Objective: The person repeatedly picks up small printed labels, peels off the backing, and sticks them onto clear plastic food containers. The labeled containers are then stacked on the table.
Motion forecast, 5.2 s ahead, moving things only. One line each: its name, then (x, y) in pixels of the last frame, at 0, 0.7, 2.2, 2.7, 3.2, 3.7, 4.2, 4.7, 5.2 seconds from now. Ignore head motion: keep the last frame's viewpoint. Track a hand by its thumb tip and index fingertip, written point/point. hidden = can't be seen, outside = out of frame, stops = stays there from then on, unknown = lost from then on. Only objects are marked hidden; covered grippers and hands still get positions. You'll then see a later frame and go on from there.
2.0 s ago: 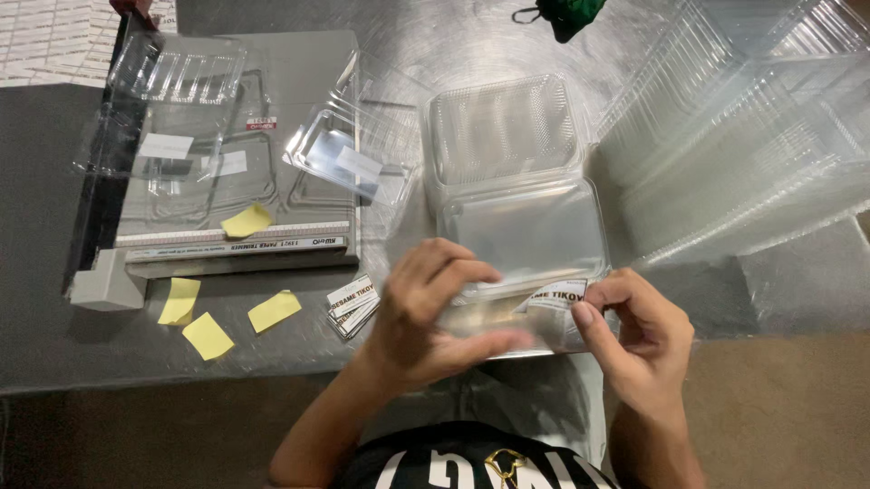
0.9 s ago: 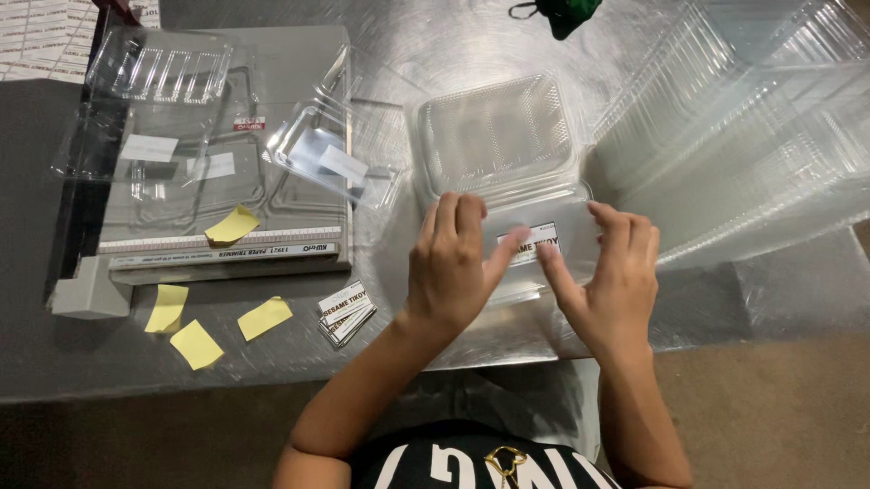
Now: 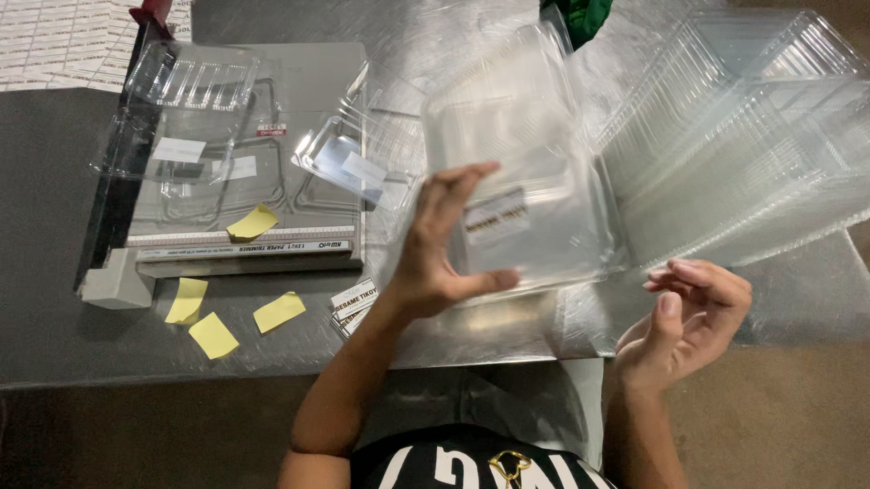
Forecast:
clear clamshell container with label: (353, 152) (353, 152) (353, 131) (364, 130) (143, 84) (195, 120) (229, 161) (201, 156) hidden
clear clamshell container: (517, 166) (400, 111) (356, 107) (364, 118) (139, 71) (195, 110) (229, 155) (212, 154) (212, 154)
clear clamshell container: hidden (511, 185) (540, 195) (510, 216) (526, 203) (522, 200) (517, 198) (489, 190) (495, 193)
Sesame Tikoy label: (496, 211) (400, 150) hidden (360, 119) (121, 88) (192, 142) (234, 181) (219, 182) (219, 182)
Sesame Tikoy label: hidden hidden hidden hidden hidden hidden hidden (349, 302) (418, 348)
left hand: (515, 285)/(488, 173) (399, 226)/(395, 122) (342, 113)/(323, 103) (345, 134)/(289, 93) (142, 114)/(87, 111) (215, 186)/(182, 159) (268, 213)/(243, 187) (361, 302)/(345, 288) (416, 362)/(418, 354)
right hand: (674, 289)/(688, 274) (576, 297)/(628, 245) (541, 274)/(570, 227) (497, 319)/(527, 248) (507, 297)/(538, 224) (508, 292)/(537, 224) (500, 263)/(534, 200) (471, 297)/(496, 223) (475, 353)/(469, 345)

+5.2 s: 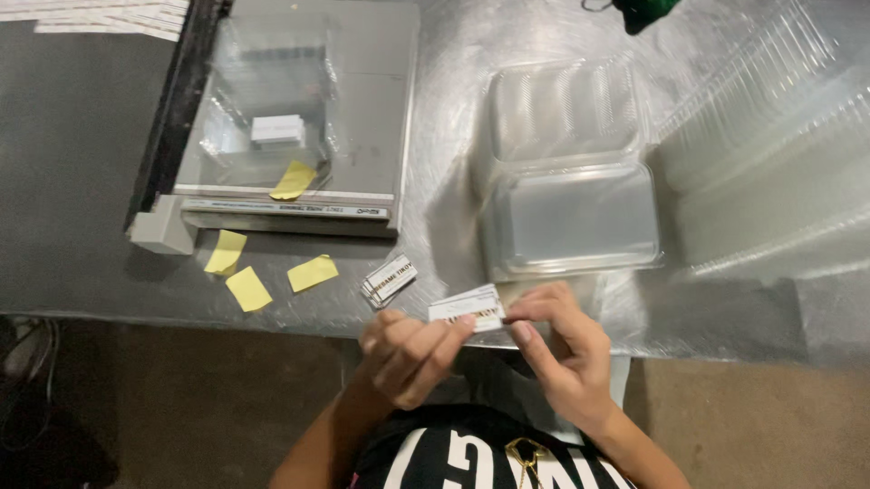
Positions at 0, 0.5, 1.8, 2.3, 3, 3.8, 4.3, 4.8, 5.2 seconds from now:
Sesame Tikoy label: (465, 314) (500, 336) (543, 314) (538, 308) (539, 310) (756, 162) (623, 256) (572, 244) (569, 241)
Sesame Tikoy label: (465, 296) (499, 314) (464, 287) stops
yellow backing paper: hidden hidden hidden hidden hidden (474, 218) (456, 224) hidden hidden
left hand: (463, 328)/(467, 320) (502, 359)/(516, 348) (553, 327)/(556, 314) (548, 322)/(552, 312) (551, 324)/(552, 336) (453, 217)/(457, 220) (462, 220)/(483, 201) (562, 229)/(538, 232) (560, 231)/(540, 228)
right hand: (523, 326)/(517, 316) (546, 340)/(533, 337) (575, 325)/(573, 318) (573, 326)/(568, 315) (585, 322)/(582, 313) (690, 220)/(734, 196) (660, 258)/(665, 264) (593, 244)/(612, 260) (583, 242)/(606, 260)

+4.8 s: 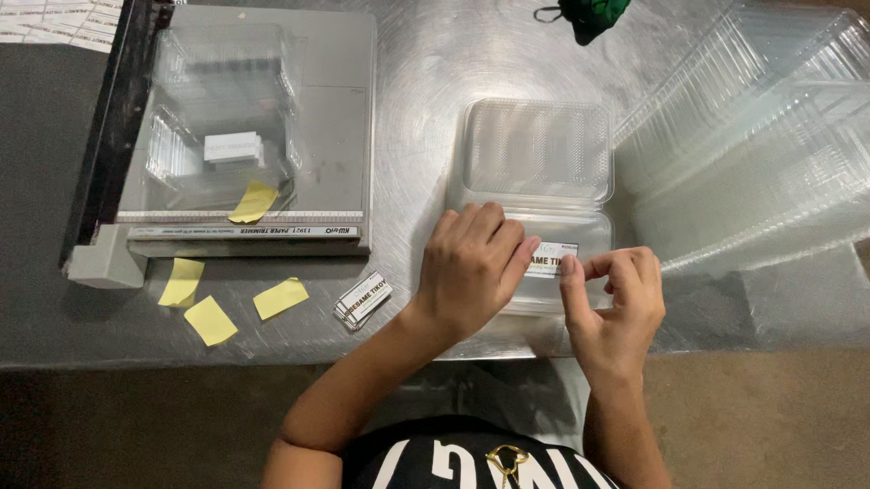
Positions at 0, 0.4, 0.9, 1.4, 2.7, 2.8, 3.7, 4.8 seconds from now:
clear clamshell container: (536, 206) (536, 206) (536, 206) (566, 204) (182, 120) (185, 119) (232, 100) (232, 100)
Sesame Tikoy label: (546, 259) (543, 257) (542, 253) (536, 234) (149, 159) (158, 157) (243, 135) (243, 135)
Sesame Tikoy label: (442, 305) (442, 305) (442, 305) (442, 305) (442, 305) (442, 305) (442, 305) (514, 358)
left hand: (535, 244)/(512, 247) (533, 244)/(514, 243) (543, 266)/(511, 207) (534, 302)/(513, 200) (165, 229)/(140, 174) (163, 208)/(162, 182) (346, 220)/(340, 201) (522, 374)/(519, 351)
right hand: (565, 256)/(584, 270) (555, 254)/(578, 271) (562, 250)/(610, 224) (662, 239)/(666, 229) (648, 300)/(640, 295) (645, 299)/(637, 296) (636, 304)/(628, 300) (544, 356)/(548, 358)

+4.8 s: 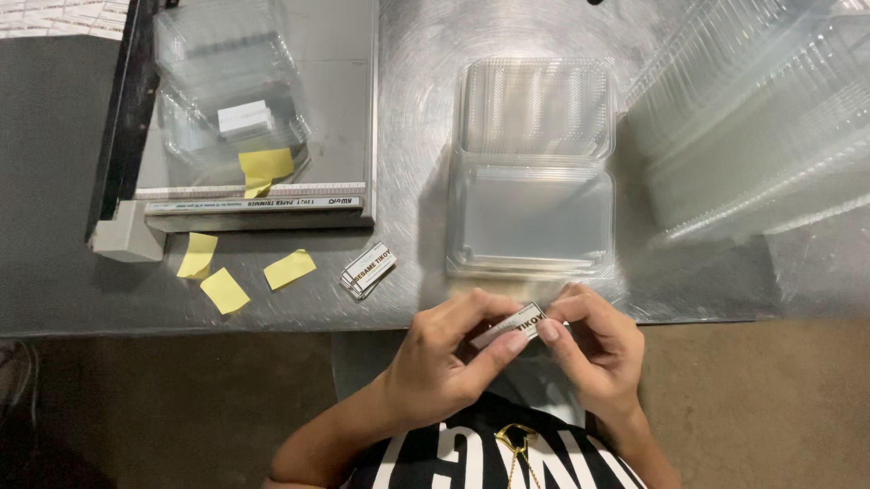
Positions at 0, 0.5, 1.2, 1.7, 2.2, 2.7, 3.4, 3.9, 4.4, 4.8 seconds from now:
clear clamshell container: (536, 162) (536, 162) (536, 162) (536, 162) (536, 162) (536, 162) (536, 162) (536, 156) (552, 124) (206, 32)
Sesame Tikoy label: (510, 326) (520, 328) (511, 325) (528, 334) (546, 349) (563, 257) (537, 224) (541, 211) (531, 173) (196, 68)
yellow backing paper: hidden hidden hidden hidden (525, 369) hidden hidden hidden hidden (230, 138)
left hand: (516, 341)/(514, 318) (530, 331)/(528, 325) (519, 329)/(517, 321) (533, 336)/(531, 325) (511, 348)/(505, 342) (529, 252)/(512, 254) (526, 213)/(501, 213) (551, 274)/(518, 161) (547, 253)/(512, 149) (178, 116)/(215, 59)
right hand: (544, 325)/(549, 327) (550, 331)/(551, 323) (550, 333)/(551, 323) (559, 335)/(560, 334) (552, 364)/(558, 354) (583, 270)/(591, 274) (553, 215)/(585, 246) (623, 224)/(646, 229) (650, 252)/(631, 239) (664, 269)/(652, 258)

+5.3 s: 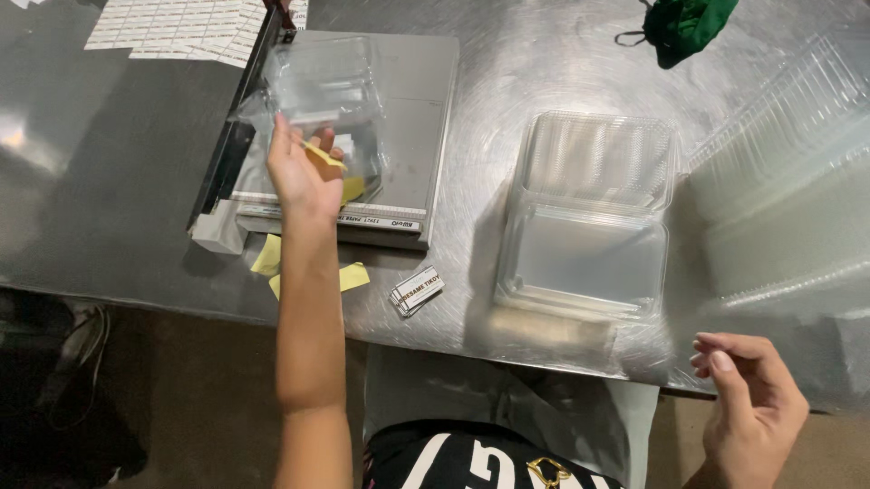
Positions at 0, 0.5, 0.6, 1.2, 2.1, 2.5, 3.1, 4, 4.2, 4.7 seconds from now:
Sesame Tikoy label: (315, 125) (328, 141) stops
Sesame Tikoy label: (419, 288) (419, 288) (419, 288) (419, 283) (530, 327) (594, 315) (544, 342) (563, 347) (560, 348) (551, 354)
Sesame Tikoy label: hidden hidden hidden hidden (532, 346) (476, 307) stops
yellow backing paper: (322, 156) (310, 245) stops
left hand: (278, 120)/(301, 113) (287, 190)/(224, 173) (331, 217)/(289, 192) (443, 291)/(428, 264) (540, 341)/(540, 317) (483, 309)/(479, 284) (557, 342)/(554, 328) (560, 349)/(565, 336) (557, 346)/(558, 335) (562, 348)/(558, 347)
right hand: (720, 355)/(713, 345) (716, 366)/(714, 360) (716, 367)/(715, 361) (701, 363)/(697, 355) (565, 341)/(573, 341) (633, 333)/(631, 329) (584, 359)/(584, 349) (582, 354)/(572, 347) (580, 356)/(572, 343) (576, 362)/(568, 358)

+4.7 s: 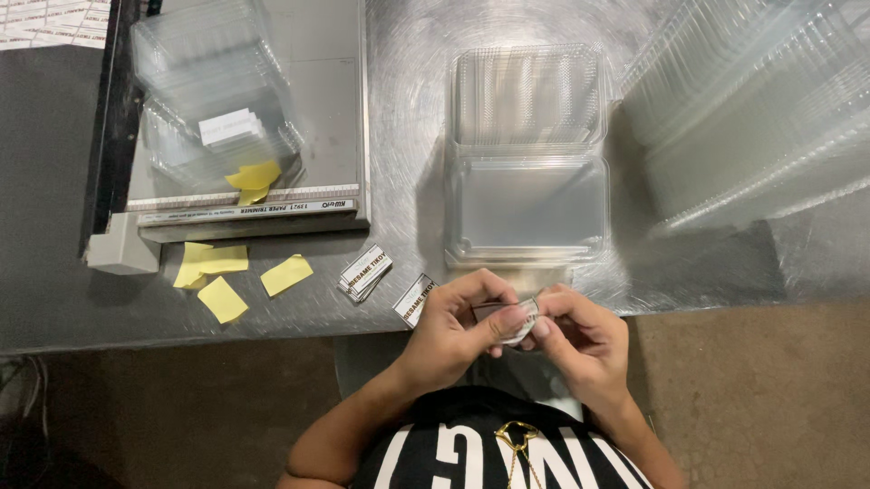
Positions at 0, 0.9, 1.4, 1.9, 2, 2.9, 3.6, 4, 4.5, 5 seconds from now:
clear clamshell container: (527, 151) (527, 151) (527, 151) (527, 151) (527, 151) (527, 151) (527, 149) (230, 35) (203, 110) (214, 85)
Sesame Tikoy label: (508, 321) (506, 320) (533, 346) (566, 287) (555, 262) (528, 206) (526, 199) (216, 79) (207, 116) (223, 114)
yellow backing paper: hidden hidden (520, 383) (444, 252) hidden hidden hidden (297, 146) (239, 145) (253, 251)
left hand: (517, 315)/(514, 313) (522, 318)/(516, 313) (521, 346)/(520, 338) (457, 272)/(461, 238) (505, 252)/(501, 247) (520, 202)/(494, 209) (539, 267)/(512, 161) (214, 130)/(242, 65) (175, 114)/(207, 103) (282, 223)/(233, 209)
right hand: (536, 323)/(528, 321) (535, 315)/(530, 309) (542, 358)/(540, 349) (594, 281)/(603, 275) (590, 264)/(598, 262) (544, 202)/(583, 197) (650, 216)/(657, 210) (638, 258)/(628, 250) (638, 281)/(626, 273) (636, 293)/(627, 284)

